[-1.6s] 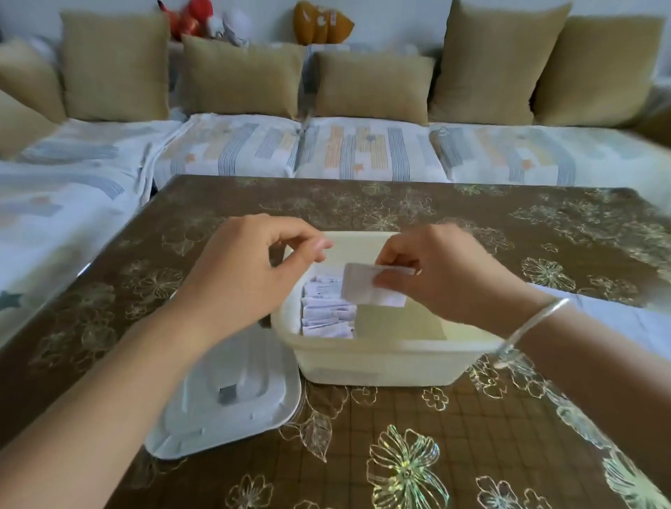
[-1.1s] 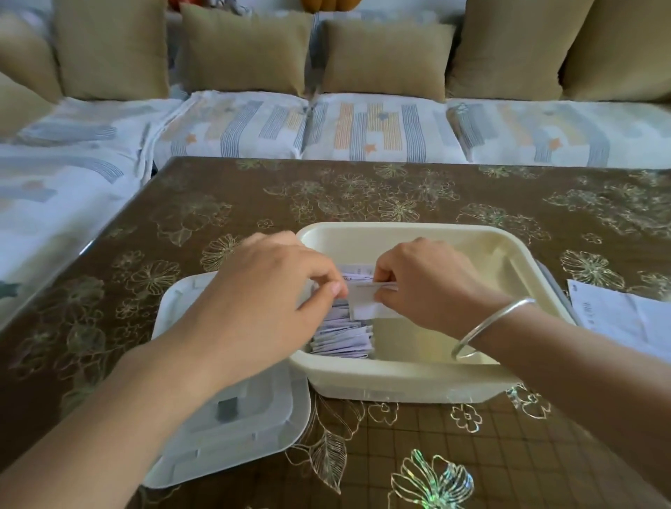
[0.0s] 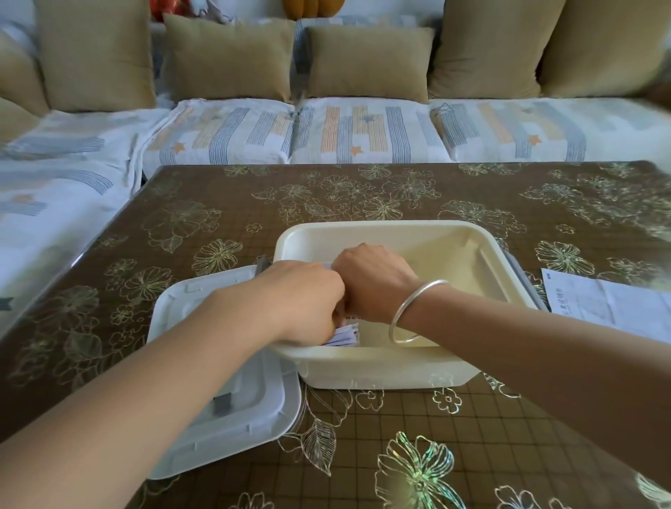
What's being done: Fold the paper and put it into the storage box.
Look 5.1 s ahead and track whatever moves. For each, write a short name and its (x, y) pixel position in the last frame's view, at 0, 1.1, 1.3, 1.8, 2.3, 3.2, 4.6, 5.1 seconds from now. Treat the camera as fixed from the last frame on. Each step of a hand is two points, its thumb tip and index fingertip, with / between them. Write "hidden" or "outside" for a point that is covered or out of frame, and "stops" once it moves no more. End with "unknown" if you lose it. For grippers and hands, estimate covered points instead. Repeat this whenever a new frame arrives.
printed white paper sheet: (613, 304) outside outside outside outside outside outside outside
left hand: (332, 307)/(336, 319) (598, 422)/(593, 346) (544, 466)/(578, 433) outside/(441, 413) outside outside outside outside
right hand: (343, 287)/(349, 289) (592, 369)/(599, 367) (615, 382)/(620, 394) outside outside outside outside outside

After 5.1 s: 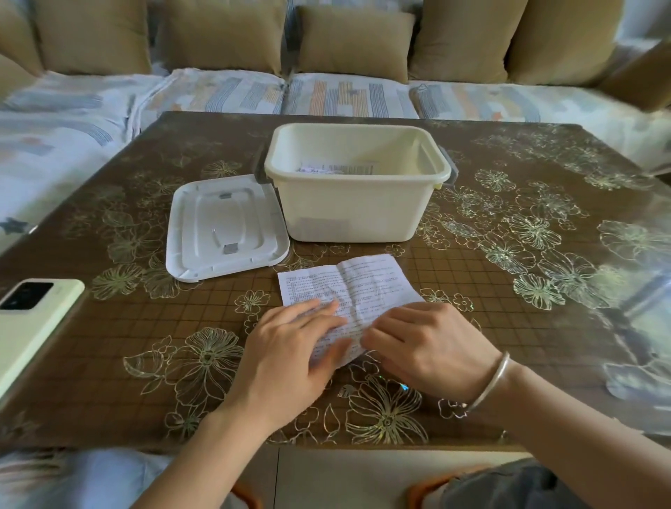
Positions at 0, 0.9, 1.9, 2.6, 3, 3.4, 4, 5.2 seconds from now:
printed white paper sheet: (351, 299) (366, 338) (377, 340) (381, 337) (382, 338) (372, 333) (363, 333) (361, 330)
left hand: (352, 336)/(346, 320) (322, 340)/(312, 306) (358, 348)/(353, 318) (368, 357)/(362, 303) (358, 354)/(364, 313) (361, 381)/(364, 348) (344, 353)/(341, 350) (344, 340)/(365, 315)
right hand: (374, 332)/(375, 341) (416, 349)/(433, 322) (373, 343)/(400, 299) (417, 312)/(424, 301) (430, 359)/(421, 308) (450, 355)/(414, 335) (392, 352)/(400, 369) (364, 369)/(362, 330)

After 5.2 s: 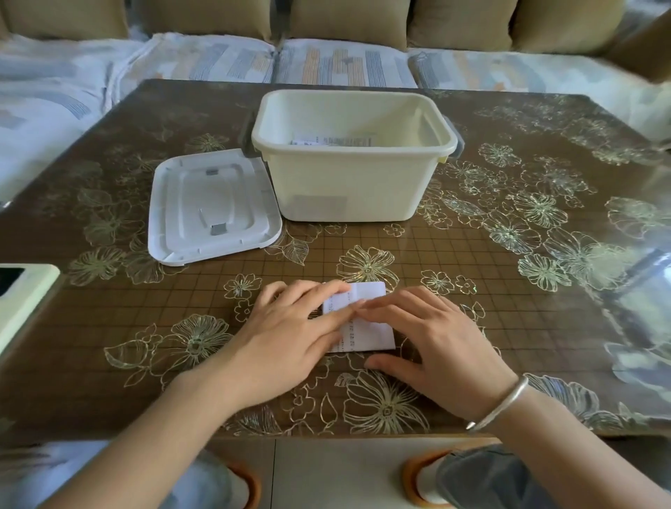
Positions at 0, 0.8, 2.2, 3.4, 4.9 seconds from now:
printed white paper sheet: (359, 316) (354, 327) (355, 333) (359, 305) (368, 226)
left hand: (340, 327)/(363, 300) (344, 348)/(346, 342) (352, 320)/(342, 313) (307, 172)/(316, 127) (311, 208)/(322, 224)
right hand: (362, 357)/(360, 316) (387, 343)/(379, 343) (366, 331)/(377, 329) (367, 306)/(373, 311) (376, 216)/(372, 215)

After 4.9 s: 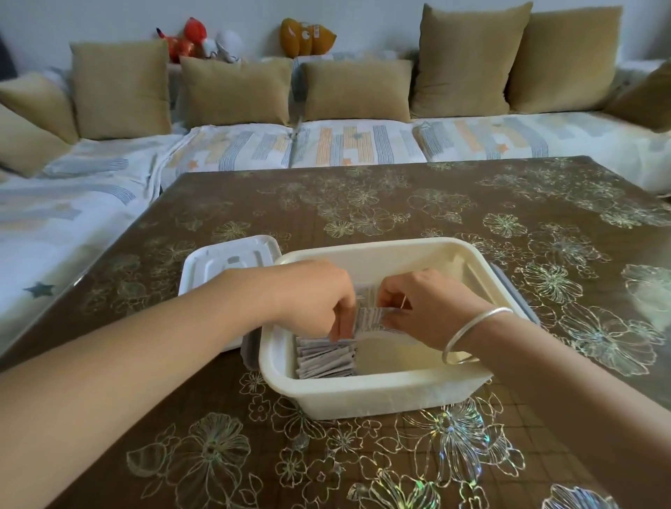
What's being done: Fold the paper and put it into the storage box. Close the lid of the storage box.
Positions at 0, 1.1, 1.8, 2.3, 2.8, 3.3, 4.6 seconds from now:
printed white paper sheet: (374, 319) (363, 325) (348, 318) hidden hidden hidden hidden
white box lid with gray handle: (225, 268) (225, 268) (225, 268) (225, 268) (225, 268) (226, 292) (372, 285)
left hand: (319, 307)/(328, 326) (317, 323)/(334, 331) (321, 320)/(321, 328) (316, 322)/(338, 341) (282, 247)/(311, 261) (252, 342)/(244, 295) (271, 279)/(274, 277)
right hand: (381, 309)/(377, 308) (374, 318)/(376, 322) (340, 318)/(350, 308) (377, 312)/(376, 324) (357, 309)/(342, 306) (334, 294)/(361, 320) (468, 277)/(464, 254)

